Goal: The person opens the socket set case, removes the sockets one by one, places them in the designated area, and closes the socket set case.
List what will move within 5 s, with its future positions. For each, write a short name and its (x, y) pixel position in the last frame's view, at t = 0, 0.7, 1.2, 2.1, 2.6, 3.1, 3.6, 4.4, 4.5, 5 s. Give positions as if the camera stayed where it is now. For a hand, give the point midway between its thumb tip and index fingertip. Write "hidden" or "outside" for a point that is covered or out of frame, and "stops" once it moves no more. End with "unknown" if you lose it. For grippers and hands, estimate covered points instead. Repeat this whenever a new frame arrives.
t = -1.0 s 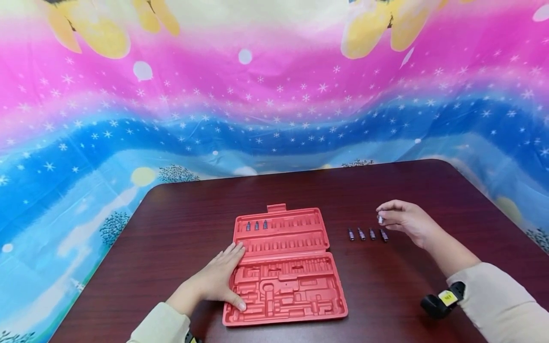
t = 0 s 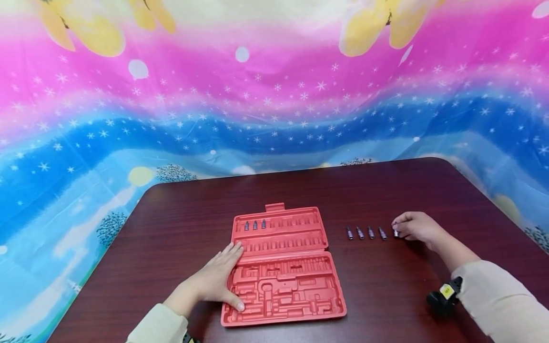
right hand: (397, 227) (394, 231) (394, 231) (394, 222) (358, 220) (314, 223) (286, 226) (266, 217) stops

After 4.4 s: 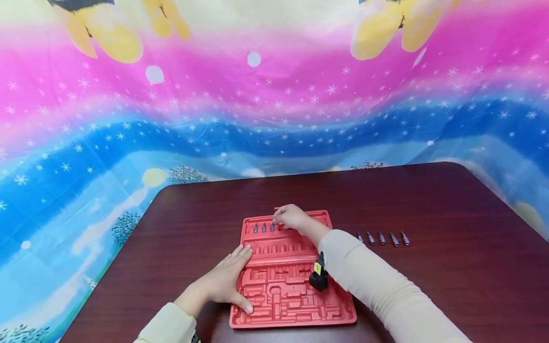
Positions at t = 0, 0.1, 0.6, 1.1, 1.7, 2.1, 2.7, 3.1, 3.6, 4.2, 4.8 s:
small metal bit socket: (272, 227) (272, 227) (272, 227) (273, 228) (272, 226) (273, 223) (282, 221) (295, 221) (316, 220) (358, 220) (390, 223)
right hand: (275, 220) (275, 221) (272, 218) (273, 223) (273, 224) (274, 218) (284, 214) (297, 215) (317, 217) (359, 215) (393, 218)

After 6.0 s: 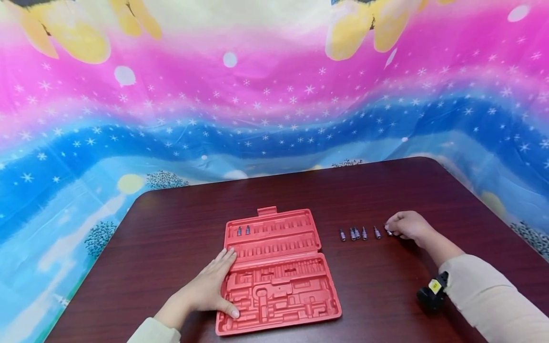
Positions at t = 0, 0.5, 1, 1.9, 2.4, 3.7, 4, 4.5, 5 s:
right hand: (389, 229) (390, 229) (392, 229) (393, 221) (376, 217) (300, 224) (285, 225) (269, 221) (256, 222)

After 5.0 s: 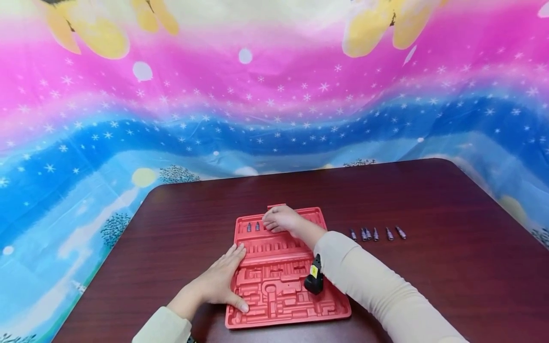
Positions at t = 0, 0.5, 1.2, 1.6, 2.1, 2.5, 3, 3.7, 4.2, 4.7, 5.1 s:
small metal bit socket: (257, 227) (257, 227) (258, 226) (257, 226) (257, 224) (258, 224) (267, 218) (291, 219) (328, 219) (359, 219) (383, 221)
right hand: (266, 218) (260, 219) (257, 219) (258, 222) (258, 224) (258, 220) (268, 211) (292, 213) (330, 214) (361, 215) (385, 216)

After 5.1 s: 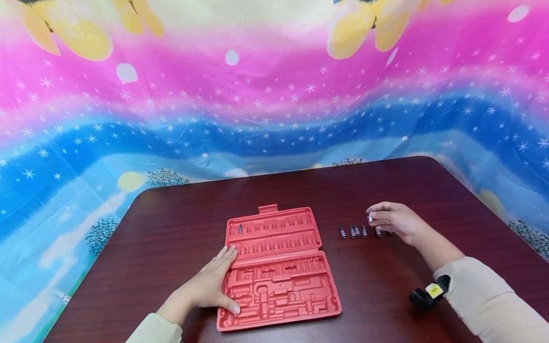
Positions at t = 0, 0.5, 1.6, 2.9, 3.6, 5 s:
small metal bit socket: (371, 218) (396, 221) (399, 227) stops
right hand: (372, 213) (397, 217) (401, 224) (398, 214) (339, 216) (258, 219)

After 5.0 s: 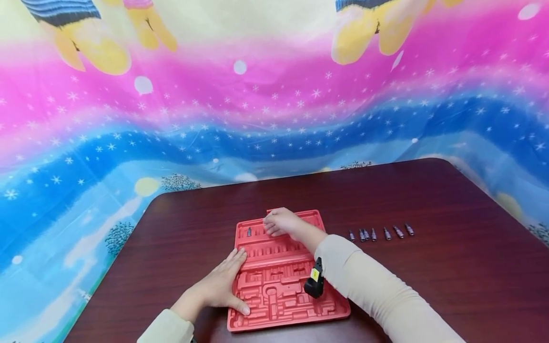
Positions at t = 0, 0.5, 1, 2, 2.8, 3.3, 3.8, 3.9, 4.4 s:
small metal bit socket: (250, 232) (250, 232) (250, 232) (249, 230) (253, 223) (266, 223) (298, 217) (305, 217) (339, 213)
right hand: (266, 222) (256, 222) (248, 227) (250, 228) (255, 217) (267, 216) (300, 210) (307, 210) (342, 207)

